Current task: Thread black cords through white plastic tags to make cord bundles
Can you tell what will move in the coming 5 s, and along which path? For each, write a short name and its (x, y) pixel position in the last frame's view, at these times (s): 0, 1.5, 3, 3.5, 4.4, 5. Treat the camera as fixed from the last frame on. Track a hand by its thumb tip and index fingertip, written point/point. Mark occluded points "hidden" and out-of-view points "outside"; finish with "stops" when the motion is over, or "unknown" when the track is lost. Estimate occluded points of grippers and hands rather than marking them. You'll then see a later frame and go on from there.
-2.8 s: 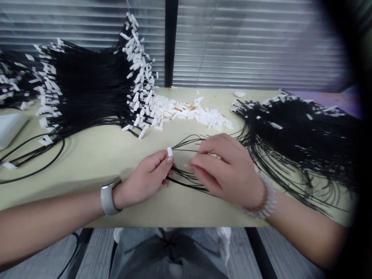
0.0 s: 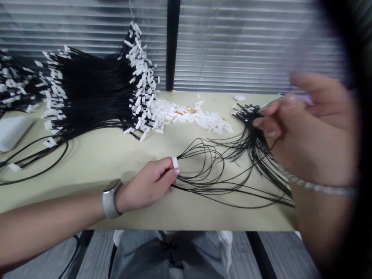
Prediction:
black cord bundle with white tags: (199, 177) (192, 181) (194, 160) (194, 172) (189, 180) (189, 181)
left hand: (178, 169)/(176, 179) (180, 169)/(177, 179) (168, 153)/(169, 165) (169, 155)/(171, 167) (170, 158)/(172, 171) (170, 158)/(172, 172)
right hand: (271, 109)/(291, 74) (198, 164)/(191, 162) unknown

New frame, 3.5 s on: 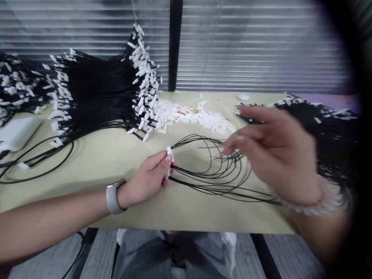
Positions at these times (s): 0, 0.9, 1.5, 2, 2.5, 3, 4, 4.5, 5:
black cord bundle with white tags: (196, 172) (192, 180) (192, 182) (190, 188) (190, 189) (185, 152) (184, 165) (184, 166) (194, 168)
left hand: (171, 155)/(174, 167) (172, 158)/(175, 172) (172, 158)/(175, 172) (179, 163)/(174, 179) (180, 167)/(173, 183) (162, 145)/(166, 153) (176, 156)/(175, 168) stops

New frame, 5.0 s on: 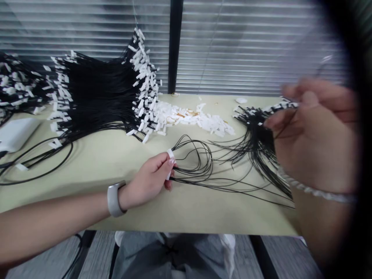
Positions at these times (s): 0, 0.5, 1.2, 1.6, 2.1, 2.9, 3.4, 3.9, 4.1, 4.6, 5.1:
black cord bundle with white tags: (193, 170) (190, 174) (191, 179) (191, 181) (186, 153) (187, 165) (191, 161) (197, 172) (193, 179) (193, 181) (193, 183)
left hand: (174, 159)/(175, 169) (175, 163)/(177, 173) (180, 170)/(181, 179) (180, 171)/(181, 180) (162, 147)/(167, 154) (170, 154)/(172, 165) (169, 153)/(172, 165) (170, 154)/(173, 166) (171, 155)/(174, 168) (173, 157)/(176, 171) (174, 158)/(176, 173)

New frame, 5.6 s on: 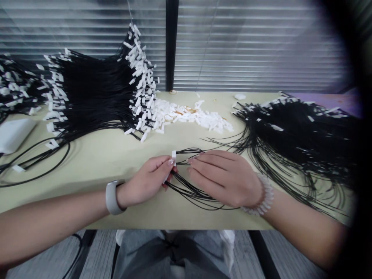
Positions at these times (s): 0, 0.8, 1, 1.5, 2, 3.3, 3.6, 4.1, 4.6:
black cord bundle with white tags: (189, 183) (186, 162) (183, 156) (182, 163) (182, 160) (192, 165) (194, 169) (188, 173) (187, 175)
left hand: (175, 159)/(175, 173) (161, 148)/(166, 157) (162, 147)/(166, 154) (168, 152)/(171, 162) (166, 148)/(169, 158) (170, 153)/(173, 163) (172, 155)/(174, 167) (173, 160)/(176, 170) (175, 163)/(177, 173)
right hand: (198, 178)/(191, 173) (219, 142)/(228, 152) (215, 173)/(232, 183) (190, 173)/(196, 174) (199, 173)/(195, 175) (287, 102)/(287, 87) (231, 132)/(232, 104) (192, 162)/(197, 171) (193, 165)/(197, 173)

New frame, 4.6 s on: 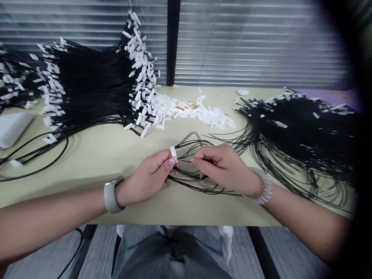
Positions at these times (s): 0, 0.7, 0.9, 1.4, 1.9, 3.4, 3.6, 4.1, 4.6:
black cord bundle with white tags: (188, 171) (189, 173) (189, 174) (190, 176) (189, 163) (194, 163) (191, 170) (191, 175) (191, 177)
left hand: (176, 158)/(178, 169) (178, 161)/(180, 170) (179, 161)/(181, 171) (179, 164)/(181, 172) (169, 147)/(172, 157) (167, 147)/(171, 157) (170, 149)/(172, 161) (172, 152)/(175, 167) (174, 154)/(175, 169)
right hand: (194, 161)/(198, 169) (191, 165)/(190, 168) (193, 164)/(190, 167) (189, 164)/(190, 171) (208, 142)/(207, 144) (234, 134)/(237, 100) (207, 153)/(201, 151) (199, 159)/(194, 160) (202, 162)/(194, 161)

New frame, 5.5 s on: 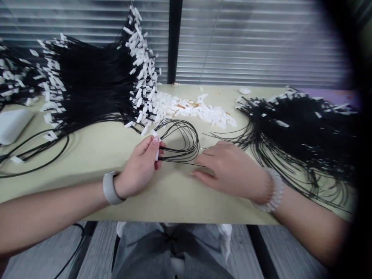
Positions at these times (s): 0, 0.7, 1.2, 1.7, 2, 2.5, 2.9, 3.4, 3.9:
black cord bundle with white tags: (180, 150) (182, 152) (189, 160) (189, 166) stops
left hand: (159, 137)/(165, 147) (163, 140)/(167, 150) (167, 146)/(171, 158) (172, 153)/(175, 163) stops
right hand: (198, 169)/(207, 169) (244, 124)/(237, 116) (214, 142)/(210, 129) (199, 152)/(204, 161) (198, 153)/(204, 163) (199, 155)/(203, 163) (200, 155)/(203, 162) (199, 157)/(203, 165) (197, 158)/(200, 165)

